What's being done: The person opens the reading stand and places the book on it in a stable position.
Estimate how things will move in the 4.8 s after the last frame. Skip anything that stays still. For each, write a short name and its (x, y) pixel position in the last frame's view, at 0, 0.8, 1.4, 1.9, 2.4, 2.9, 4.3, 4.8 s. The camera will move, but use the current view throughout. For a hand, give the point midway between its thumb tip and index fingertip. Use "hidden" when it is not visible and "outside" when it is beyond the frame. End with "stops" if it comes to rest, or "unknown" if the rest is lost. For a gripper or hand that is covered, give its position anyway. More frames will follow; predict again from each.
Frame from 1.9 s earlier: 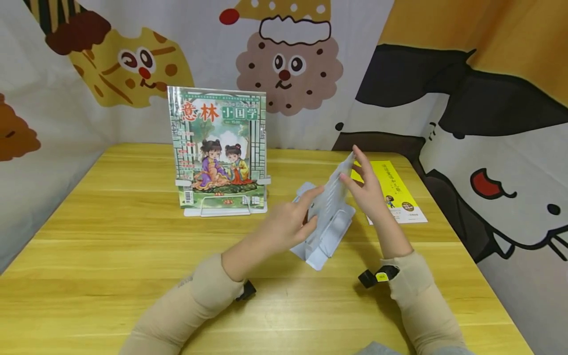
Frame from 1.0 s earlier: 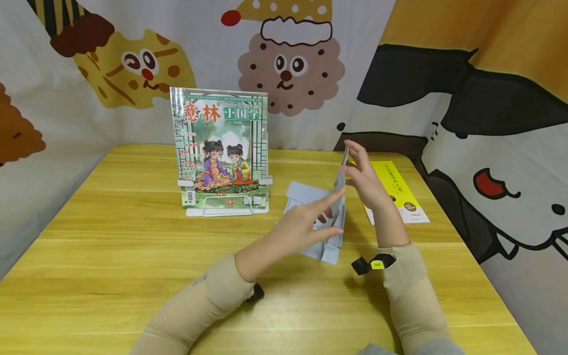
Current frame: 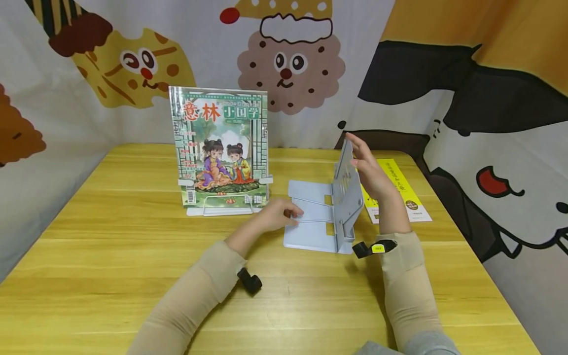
light blue folding reading stand: (343, 199) (343, 199) (336, 199) (331, 199) (326, 200) (325, 197) (325, 187) (320, 178)
left hand: (302, 221) (300, 223) (299, 223) (298, 223) (299, 223) (304, 202) (297, 159) (296, 144)
right hand: (351, 147) (351, 146) (335, 147) (320, 149) (313, 150) (316, 150) (352, 149) (355, 148)

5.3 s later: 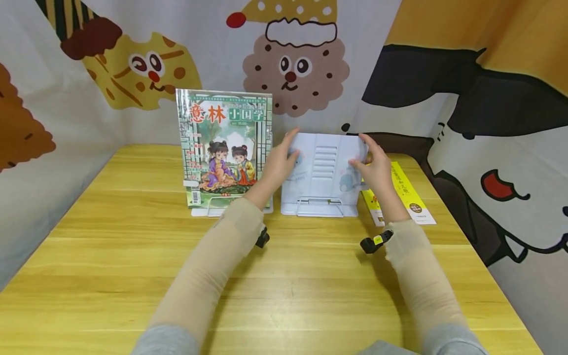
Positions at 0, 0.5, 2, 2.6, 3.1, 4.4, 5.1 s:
yellow book with giraffe cover: (399, 190) (399, 190) (393, 191) (398, 201) (405, 205) (411, 197) (376, 186)
left hand: (301, 138) (300, 150) (385, 209) (382, 213) (393, 219) (379, 205) (338, 189)
right hand: (357, 146) (379, 158) (414, 197) (428, 201) (435, 203) (442, 198) (417, 191)

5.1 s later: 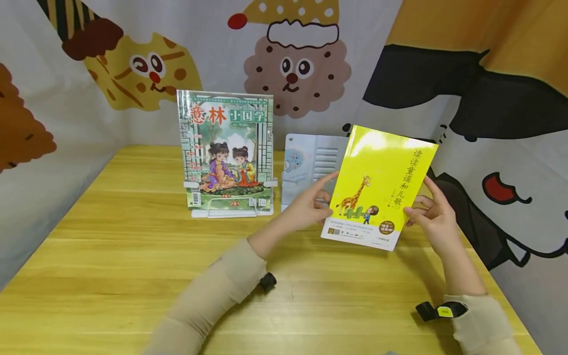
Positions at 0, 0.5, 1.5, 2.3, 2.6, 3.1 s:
yellow book with giraffe cover: (377, 188) (367, 157) (335, 127) (330, 151) (328, 159) (326, 162)
left hand: (339, 191) (320, 163) (298, 135) (296, 156) (295, 161) (293, 165)
right hand: (418, 193) (406, 165) (372, 127) (365, 150) (362, 157) (361, 160)

